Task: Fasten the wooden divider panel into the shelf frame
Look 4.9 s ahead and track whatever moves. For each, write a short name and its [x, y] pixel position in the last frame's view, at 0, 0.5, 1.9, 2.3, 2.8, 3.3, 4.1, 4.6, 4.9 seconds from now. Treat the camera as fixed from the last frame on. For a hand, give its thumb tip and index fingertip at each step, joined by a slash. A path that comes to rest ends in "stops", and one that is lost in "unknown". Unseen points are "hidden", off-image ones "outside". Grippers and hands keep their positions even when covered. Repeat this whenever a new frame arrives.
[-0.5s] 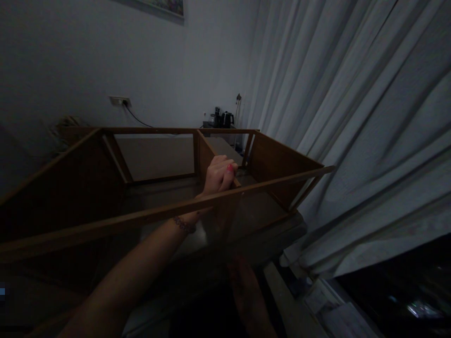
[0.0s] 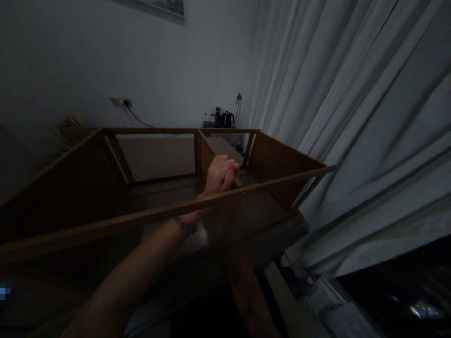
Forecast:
right hand: [243, 260]/[235, 255] [233, 271]/[230, 260] [238, 266]/[239, 256] [246, 261]/[235, 259] [228, 271]/[229, 260] [238, 267]/[238, 260] [241, 271]/[241, 264] [241, 261]/[234, 264] [233, 265]/[233, 256]

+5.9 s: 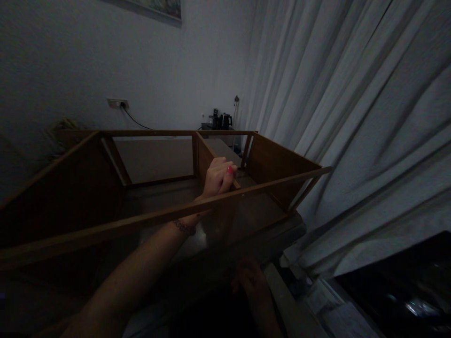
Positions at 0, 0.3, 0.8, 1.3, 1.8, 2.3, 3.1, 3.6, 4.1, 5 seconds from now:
right hand: [238, 266]/[237, 266] [243, 268]/[238, 267] [241, 270]/[236, 263] [237, 265]/[235, 267] [226, 274]/[229, 274] [243, 279]/[230, 272] [240, 268]/[236, 265] [242, 266]/[236, 266] [241, 270]/[238, 260] [236, 277]/[231, 268]

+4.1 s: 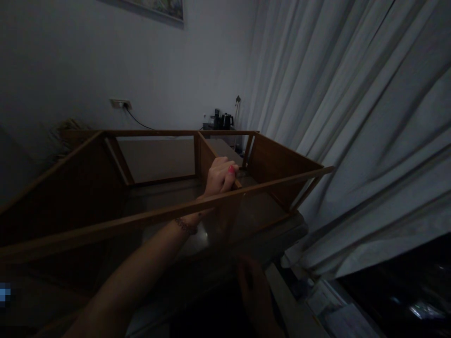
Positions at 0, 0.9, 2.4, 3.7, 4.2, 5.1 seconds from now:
right hand: [243, 270]/[240, 259] [237, 276]/[233, 268] [236, 271]/[237, 273] [242, 264]/[236, 264] [233, 275]/[230, 271] [246, 263]/[242, 255]

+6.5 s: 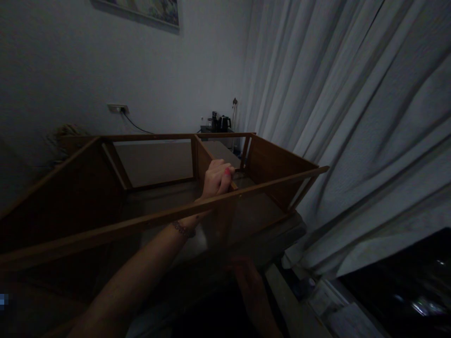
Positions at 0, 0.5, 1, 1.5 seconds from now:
right hand: [239, 267]/[233, 264] [232, 273]/[227, 266] [239, 266]/[235, 254] [244, 263]/[242, 255]

